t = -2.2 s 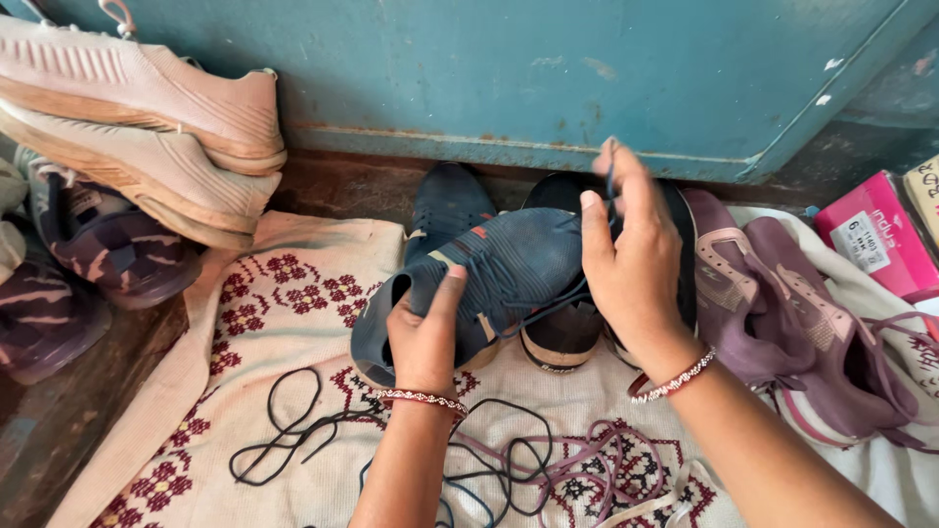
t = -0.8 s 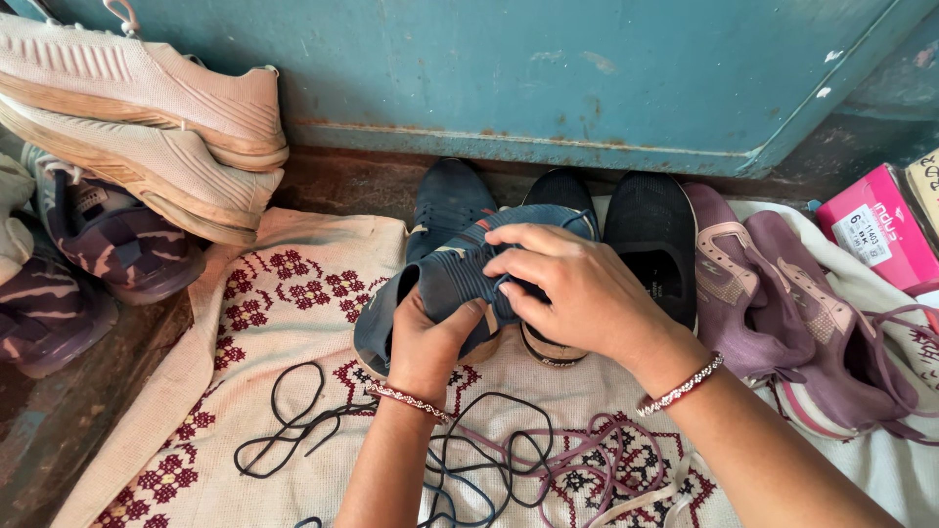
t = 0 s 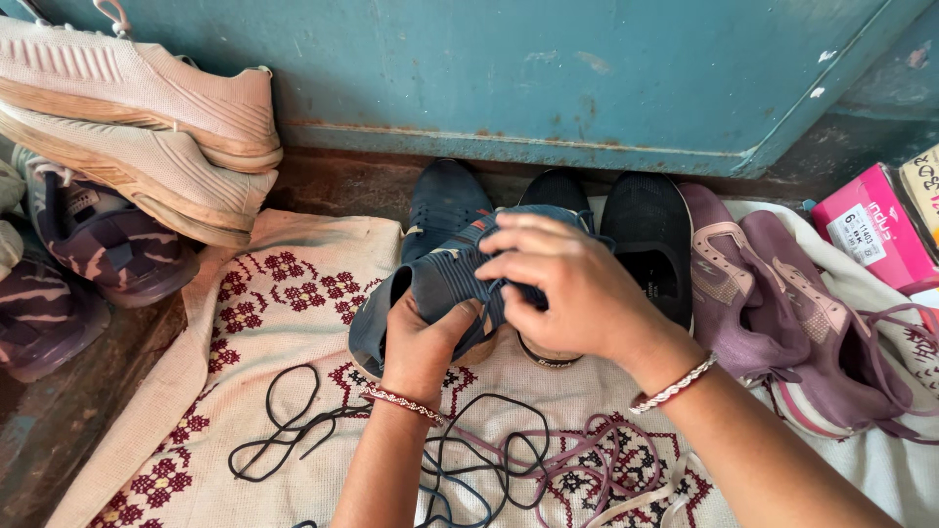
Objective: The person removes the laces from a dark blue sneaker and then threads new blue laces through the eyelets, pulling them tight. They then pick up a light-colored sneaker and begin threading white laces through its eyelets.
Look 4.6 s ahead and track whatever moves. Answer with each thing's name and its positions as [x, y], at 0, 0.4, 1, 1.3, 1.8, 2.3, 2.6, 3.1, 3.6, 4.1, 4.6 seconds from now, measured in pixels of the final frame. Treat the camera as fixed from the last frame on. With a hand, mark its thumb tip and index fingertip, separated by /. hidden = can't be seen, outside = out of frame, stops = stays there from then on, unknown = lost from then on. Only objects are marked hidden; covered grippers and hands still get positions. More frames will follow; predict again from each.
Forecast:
blue shoelace: [491, 282] [507, 260] [494, 260] [500, 248] [520, 202] [512, 214] [499, 250] [499, 252] [498, 249] [500, 253] [500, 260]
right hand: [510, 278]/[489, 266] [535, 219]/[532, 217] [497, 279]/[499, 272] [546, 214]/[542, 207] [509, 259]/[487, 244] [509, 272]/[490, 257] [508, 274]/[500, 267] [508, 275]/[501, 265] [508, 275]/[501, 265] [517, 247]/[507, 235] [523, 253]/[517, 249]

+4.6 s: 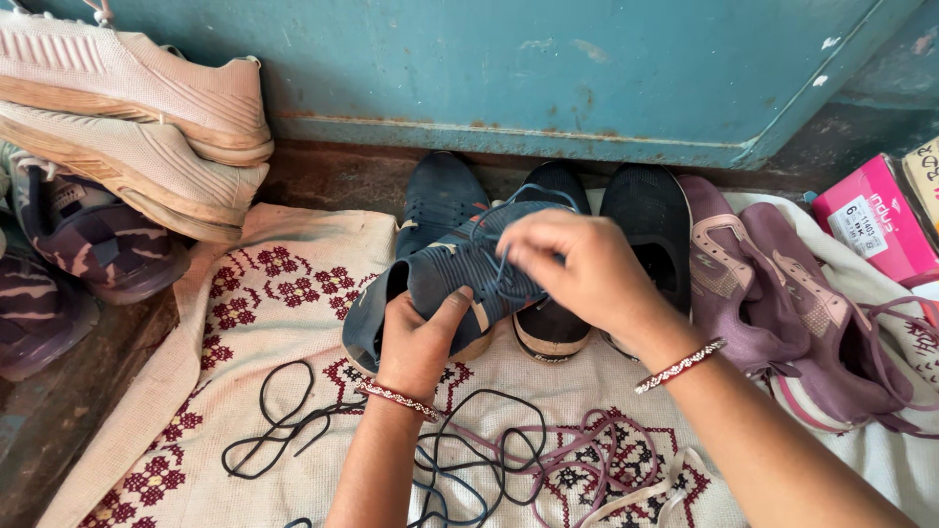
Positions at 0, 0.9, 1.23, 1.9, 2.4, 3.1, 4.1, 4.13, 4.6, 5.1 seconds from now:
blue shoelace: [496, 257] [479, 250] [492, 251] [486, 249] [547, 222] [504, 244] [498, 244] [498, 244] [501, 247] [505, 234]
left hand: [466, 293]/[471, 289] [462, 295]/[468, 290] [462, 293]/[466, 290] [463, 293]/[467, 289] [463, 291]/[467, 288] [461, 290]/[467, 288] [468, 292]/[473, 284] [468, 293]/[472, 284] [452, 247]/[457, 257] [448, 256]/[446, 253]
right hand: [519, 250]/[513, 245] [497, 272]/[503, 246] [506, 249]/[516, 244] [505, 274]/[493, 265] [618, 169]/[613, 162] [529, 232]/[523, 233] [496, 273]/[502, 264] [498, 274]/[503, 266] [515, 261]/[513, 277] [545, 215]/[523, 229]

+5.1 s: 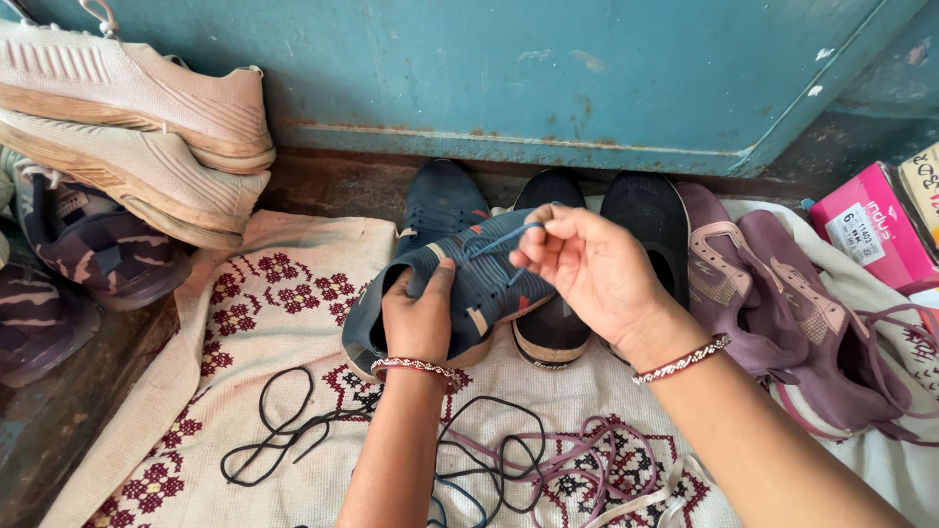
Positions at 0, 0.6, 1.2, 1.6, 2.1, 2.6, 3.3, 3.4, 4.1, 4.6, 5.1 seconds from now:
blue shoelace: [502, 241] [507, 241] [548, 219] [570, 220] [501, 257] [507, 228] [582, 192] [568, 214] [509, 261] [509, 253] [526, 244]
left hand: [445, 262]/[444, 259] [446, 260]/[446, 258] [444, 261]/[447, 263] [445, 261]/[445, 264] [449, 262]/[447, 266] [453, 265]/[452, 268] [457, 269]/[453, 268] stops
right hand: [542, 221]/[520, 236] [557, 212]/[514, 205] [616, 177]/[612, 182] [643, 159]/[644, 131] [511, 260]/[505, 251] [544, 211]/[534, 191] [684, 121]/[667, 99] [606, 174]/[600, 167] [514, 252]/[517, 237] [524, 250]/[536, 251] [584, 201]/[577, 191]

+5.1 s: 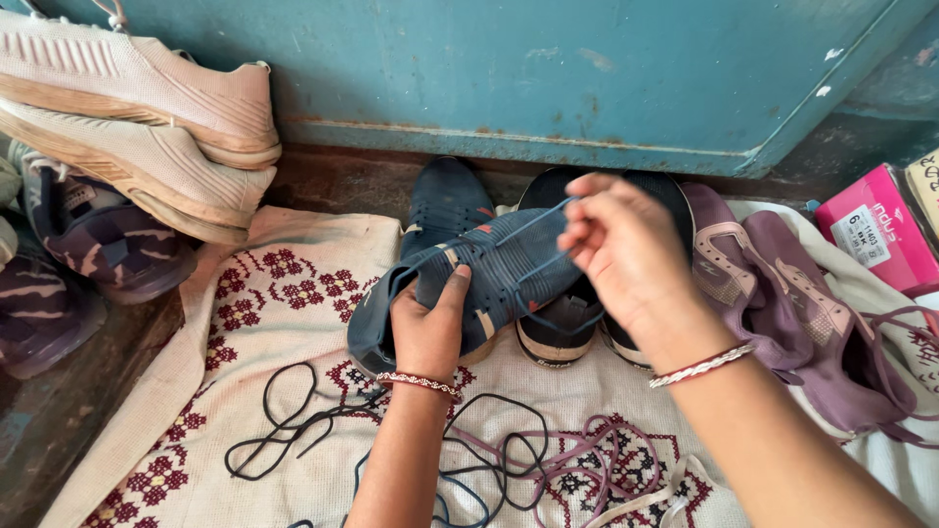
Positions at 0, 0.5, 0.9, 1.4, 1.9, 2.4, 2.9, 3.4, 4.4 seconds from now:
blue shoelace: [531, 242] [579, 248] [510, 248] [506, 262] [506, 263] [546, 235] [524, 266] [501, 270] [543, 222]
right hand: [589, 199]/[583, 190] [660, 175]/[651, 162] [504, 266]/[510, 243] [506, 265]/[516, 254] [509, 267]/[514, 258] [595, 207]/[607, 209] [559, 226]/[555, 207] [495, 270]/[512, 259] [592, 185]/[595, 187]

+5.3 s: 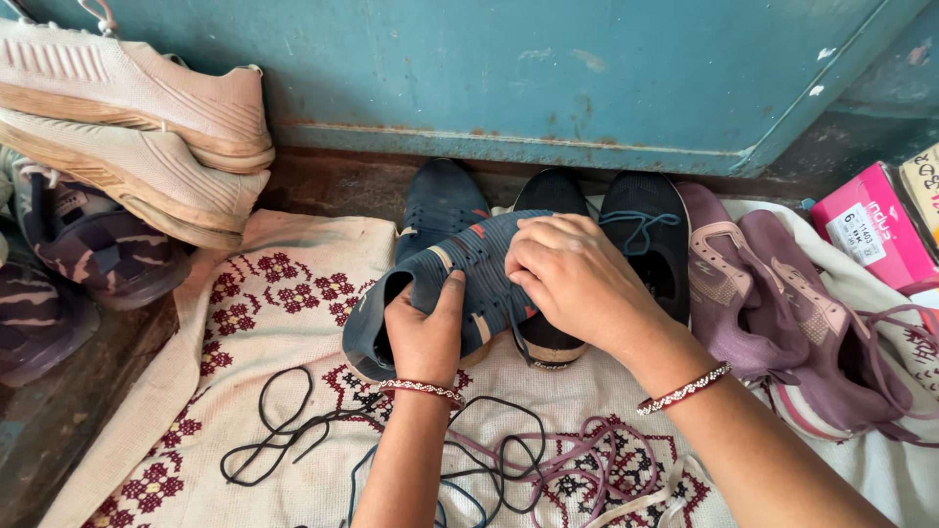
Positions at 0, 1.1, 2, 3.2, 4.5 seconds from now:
dark blue sneaker: [471, 285] [475, 285] [470, 282] [535, 367] [535, 367]
blue shoelace: [624, 229] [625, 206] [590, 195] [645, 234] [645, 234]
light-colored knit sneaker: [136, 89] [136, 89] [136, 89] [136, 89] [106, 75]
left hand: [457, 275]/[459, 274] [458, 277]/[459, 272] [451, 309]/[414, 296] [451, 273]/[436, 290] [245, 165]/[224, 71]
right hand: [512, 279]/[521, 270] [667, 154]/[673, 150] [599, 215]/[600, 194] [543, 220]/[556, 184] [287, 190]/[282, 115]

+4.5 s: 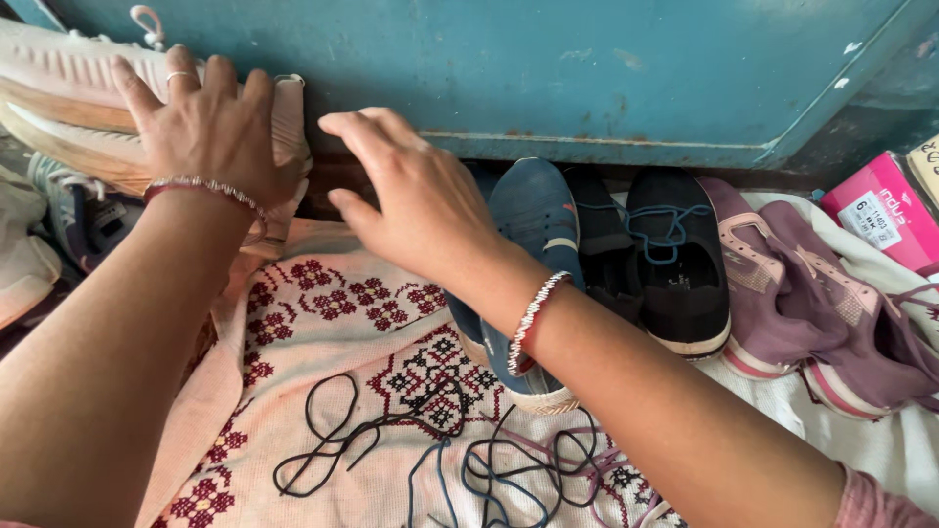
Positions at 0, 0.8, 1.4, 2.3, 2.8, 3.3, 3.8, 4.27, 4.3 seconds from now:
light-colored knit sneaker: [154, 91] [443, 157] [578, 243] [665, 224] [643, 223] [643, 212] [636, 215] stops
left hand: [278, 175]/[256, 83] [473, 227]/[483, 185] [615, 255]/[569, 249] [575, 292]/[593, 285] [555, 254]/[547, 252] [588, 238]/[543, 222] [582, 245]/[550, 213] [601, 277]/[598, 257] [603, 279]/[599, 260]
right hand: [338, 195]/[334, 122] [551, 167]/[545, 148] [622, 234]/[609, 228] [714, 166]/[694, 147] [637, 228]/[642, 209] [633, 239]/[645, 203] [602, 242]/[605, 208] [602, 217]/[593, 212] [598, 221]/[592, 212]

